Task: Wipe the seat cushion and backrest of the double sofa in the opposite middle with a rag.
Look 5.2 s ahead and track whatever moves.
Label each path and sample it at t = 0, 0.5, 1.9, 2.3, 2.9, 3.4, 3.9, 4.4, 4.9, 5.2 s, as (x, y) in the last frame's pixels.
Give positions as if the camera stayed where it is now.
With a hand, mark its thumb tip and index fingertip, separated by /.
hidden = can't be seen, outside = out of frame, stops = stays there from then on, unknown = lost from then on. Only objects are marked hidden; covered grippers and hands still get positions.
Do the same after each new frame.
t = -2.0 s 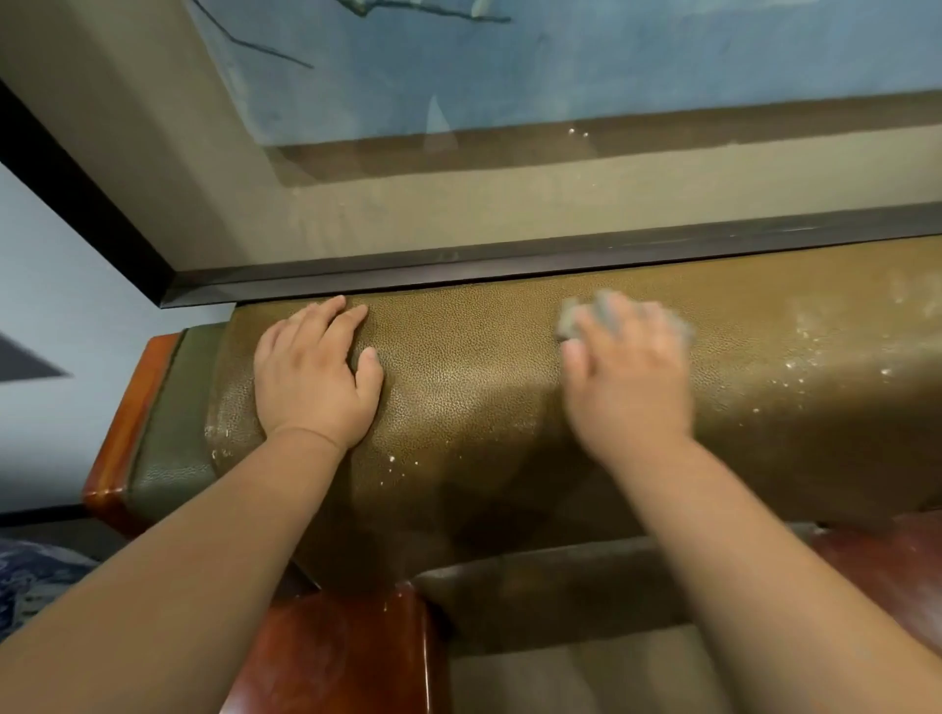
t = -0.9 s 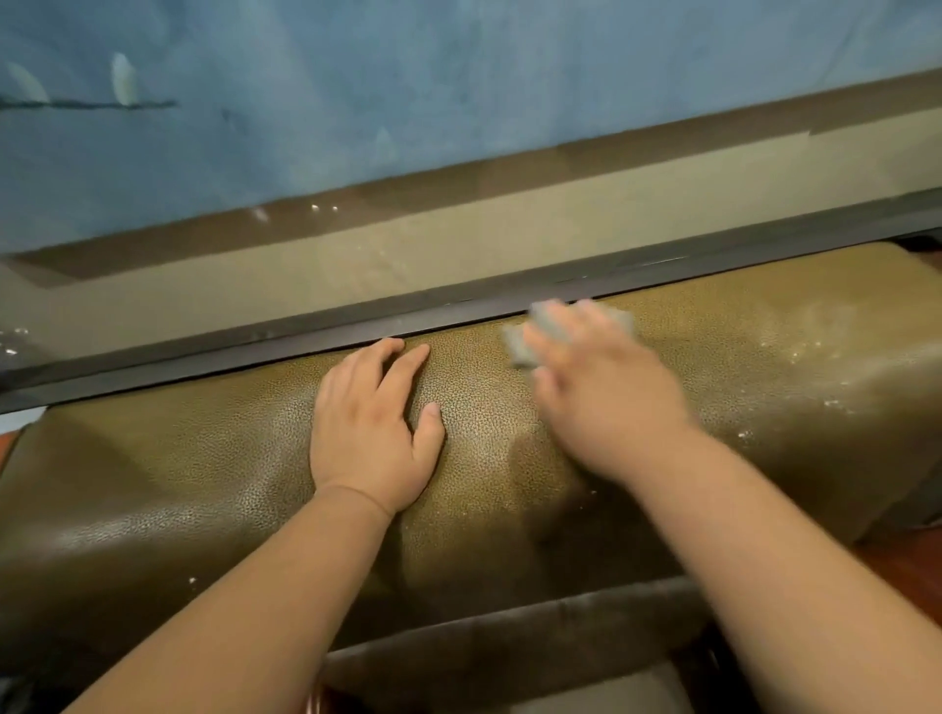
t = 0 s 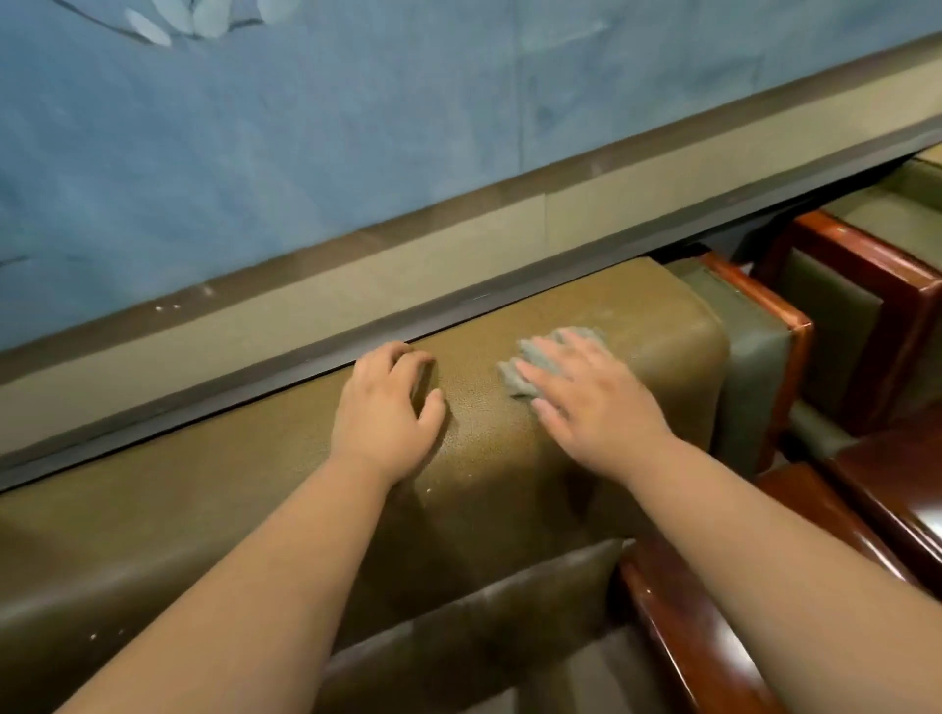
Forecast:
gray cleaning rag: (545, 361) (593, 286) (704, 389) (709, 448) (638, 509) (577, 521) (547, 489) (479, 498) (558, 515) (475, 579)
left hand: (424, 391)/(411, 366) (456, 389)/(439, 351) (531, 405)/(524, 347) (537, 430)/(539, 367) (541, 454)/(563, 393) (542, 453)/(563, 394) (535, 439)/(563, 386) (404, 498)/(425, 431) (406, 506)/(423, 434) (408, 504)/(423, 432)
right hand: (527, 409)/(512, 367) (574, 315)/(576, 288) (649, 399)/(704, 370) (658, 447)/(708, 432) (604, 498)/(653, 495) (550, 519)/(595, 506) (499, 505)/(543, 455) (431, 524)/(470, 470) (505, 525)/(555, 503) (435, 581)/(502, 554)

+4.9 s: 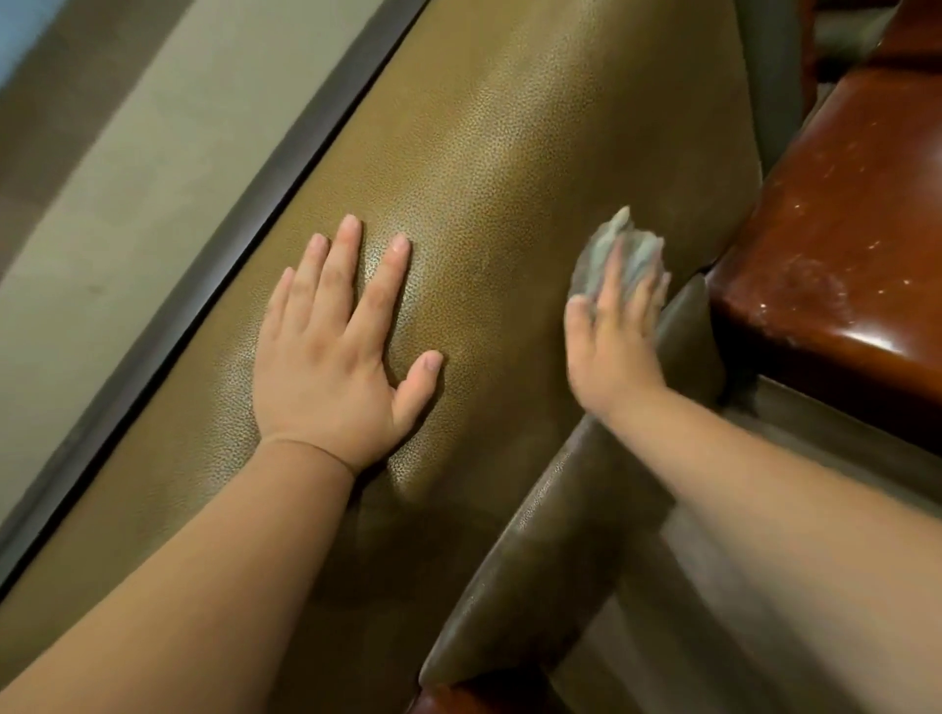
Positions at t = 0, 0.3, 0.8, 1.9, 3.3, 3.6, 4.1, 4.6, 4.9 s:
gray cleaning rag: (618, 259) (568, 391) (461, 370) (481, 409) (504, 502) (525, 480) (472, 547) (432, 601) (296, 625)
left hand: (430, 344)/(389, 240) (431, 341)/(388, 239) (406, 330)/(388, 245) (258, 518)/(225, 423) (299, 528)/(271, 446) (299, 531)/(273, 447) (241, 639)/(214, 544) (216, 713)/(170, 629) (203, 713)/(168, 631)
right hand: (565, 310)/(606, 258) (524, 419)/(581, 350) (416, 435)/(444, 343) (421, 438)/(484, 373) (463, 525)/(524, 472) (475, 517)/(544, 473) (422, 580)/(493, 533) (376, 637)/(458, 583) (256, 703)/(325, 599)

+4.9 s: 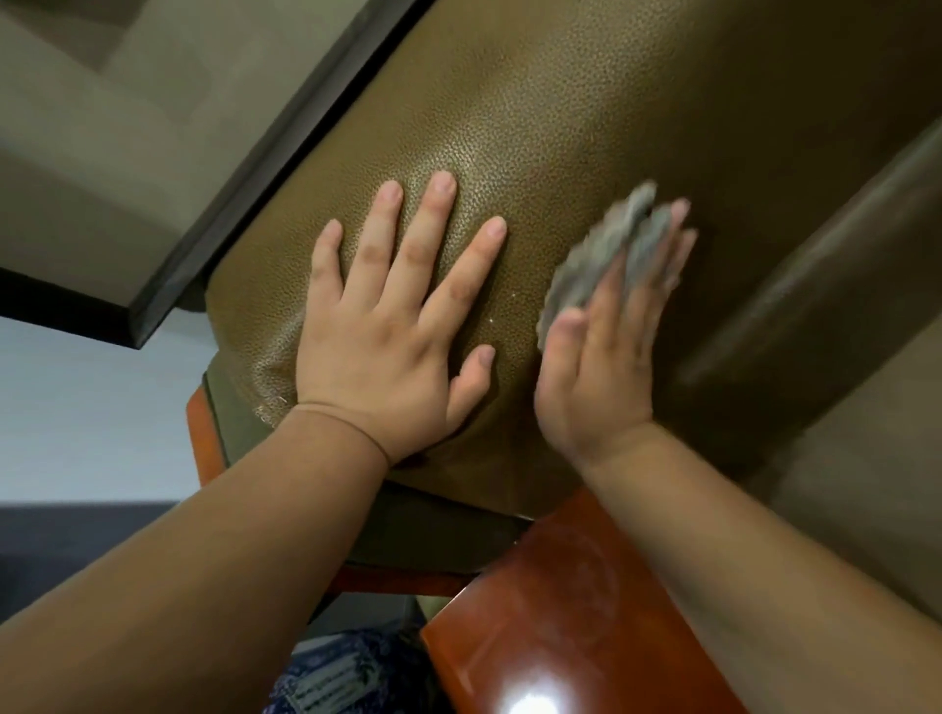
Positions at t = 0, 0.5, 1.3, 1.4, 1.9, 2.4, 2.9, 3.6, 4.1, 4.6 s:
gray cleaning rag: (603, 253) (586, 252) (611, 436) (629, 428) (642, 467) (684, 525) (802, 308) (882, 216) outside outside
left hand: (483, 336)/(478, 215) (389, 360)/(395, 248) (396, 382)/(364, 270) (394, 378)/(358, 270) (390, 377)/(355, 268) (541, 477)/(493, 397) (711, 313)/(756, 224) (727, 334)/(762, 245) (929, 276)/outside (893, 295)/(919, 191)
right hand: (563, 316)/(616, 255) (530, 313)/(587, 227) (583, 476)/(625, 418) (599, 457)/(647, 403) (611, 501)/(617, 445) (675, 563)/(646, 511) (752, 372)/(785, 300) (823, 287)/(842, 222) outside outside

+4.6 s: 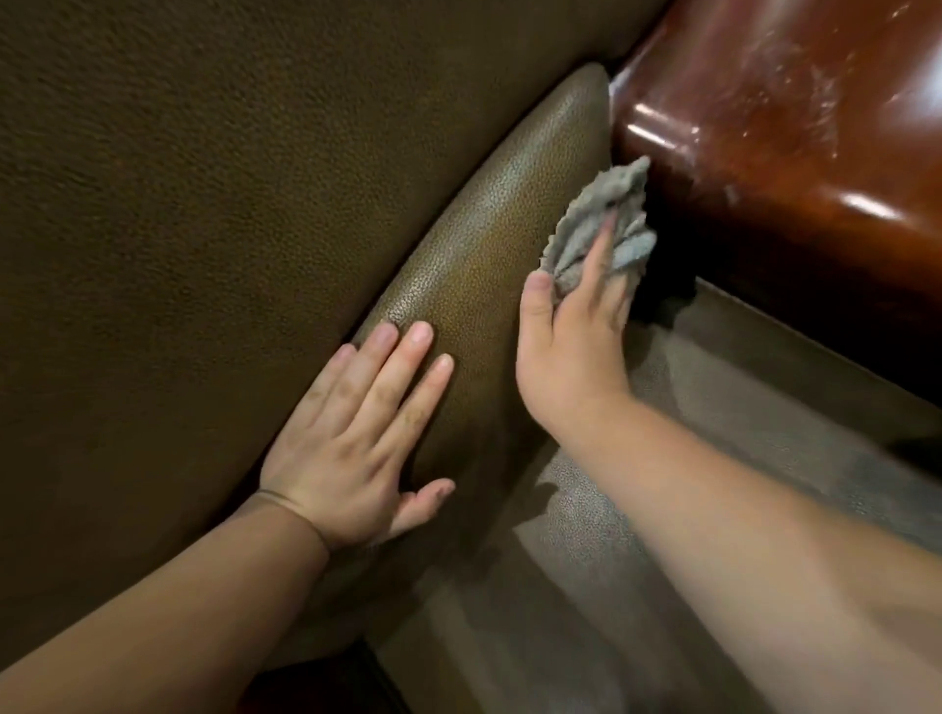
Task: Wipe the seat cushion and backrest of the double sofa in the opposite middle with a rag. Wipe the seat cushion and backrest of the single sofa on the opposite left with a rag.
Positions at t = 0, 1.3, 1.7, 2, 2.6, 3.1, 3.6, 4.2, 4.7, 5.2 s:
gray cleaning rag: (601, 231) (485, 461) (366, 554) (318, 579) (507, 459) (358, 654) outside hidden hidden hidden
left hand: (445, 458)/(430, 343) (317, 584)/(297, 507) (284, 635)/(227, 562) (282, 638)/(217, 566) (283, 636)/(223, 562) (283, 635)/(225, 560) outside unknown
right hand: (530, 277)/(600, 218) (424, 484)/(476, 415) (308, 608)/(336, 514) (276, 614)/(268, 540) (455, 480)/(499, 434) (334, 668)/(373, 621) outside unknown

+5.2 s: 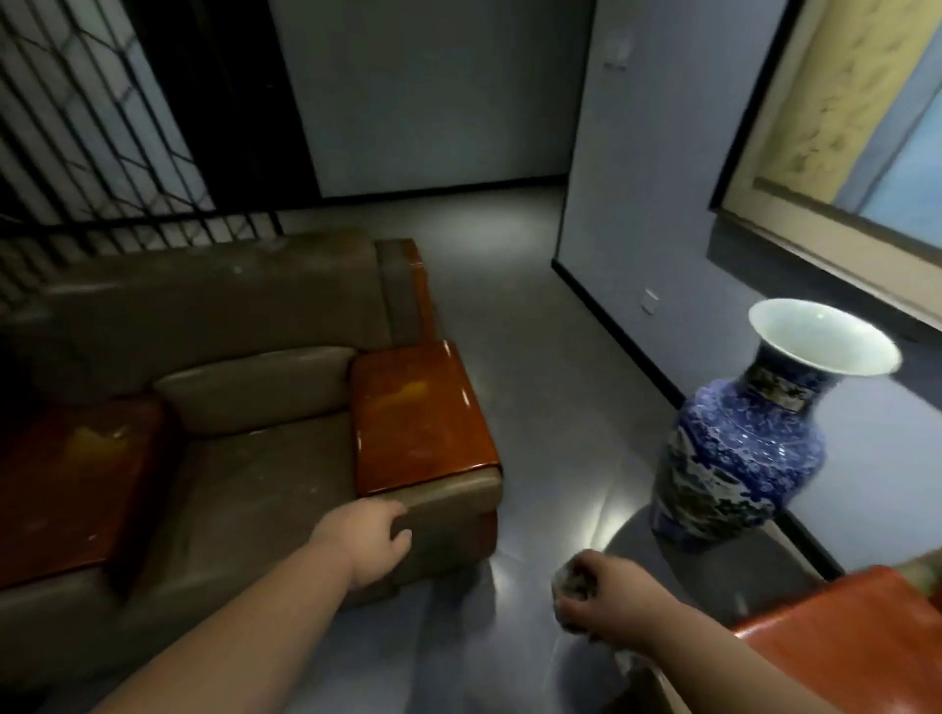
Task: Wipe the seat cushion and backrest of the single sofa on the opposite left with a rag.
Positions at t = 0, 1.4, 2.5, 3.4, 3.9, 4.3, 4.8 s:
gray cleaning rag: (573, 590) (195, 431) (93, 329) (67, 317) (169, 424) (201, 442) (199, 449)
left hand: (420, 530)/(416, 507) (50, 506)/(44, 503) outside outside/(2, 321) (113, 416)/(118, 405) (129, 436)/(129, 419) (129, 437)/(129, 418)
right hand: (570, 617)/(578, 594) (192, 451)/(195, 438) (76, 331)/(92, 323) (62, 310)/(73, 311) (164, 419)/(177, 419) (190, 458)/(204, 441) (199, 457)/(209, 448)

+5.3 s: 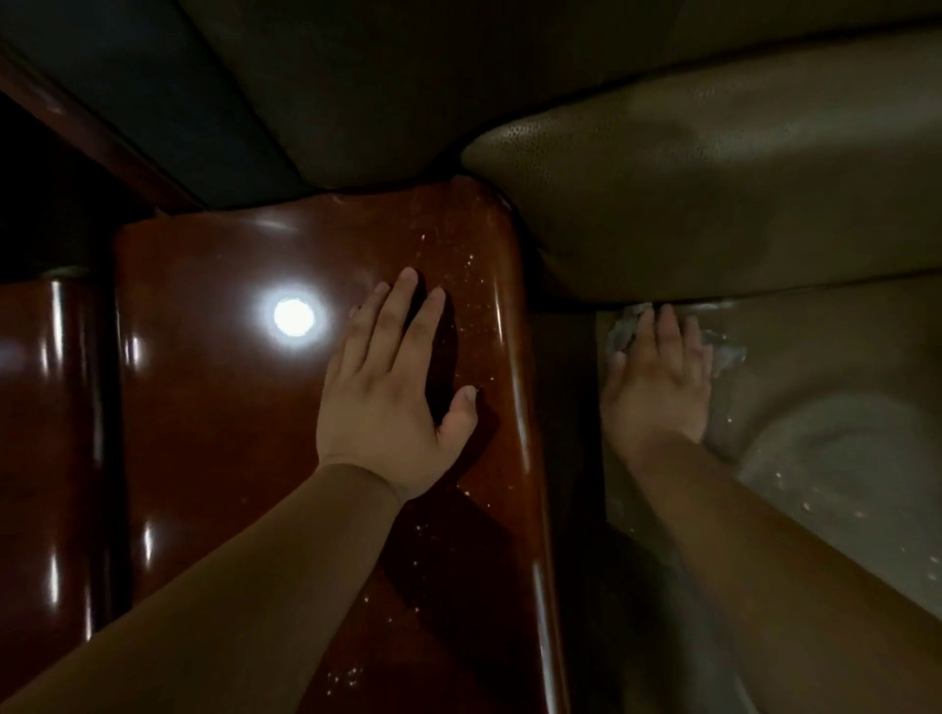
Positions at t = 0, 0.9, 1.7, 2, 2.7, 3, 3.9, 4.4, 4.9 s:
gray cleaning rag: (662, 336) (620, 389) (670, 433) (684, 489) (623, 625) (705, 568) (771, 639) (697, 652) (634, 656)
left hand: (462, 378)/(425, 290) (464, 379)/(426, 289) (462, 390)/(428, 308) (554, 655)/(519, 553) (544, 660)/(506, 559) stops
right hand: (630, 356)/(652, 310) (592, 427)/(594, 378) (622, 457)/(644, 404) (648, 524)/(651, 471) (594, 689)/(564, 631) (662, 606)/(672, 544) (708, 665)/(733, 610) (678, 698)/(673, 631) (642, 701)/(626, 644)

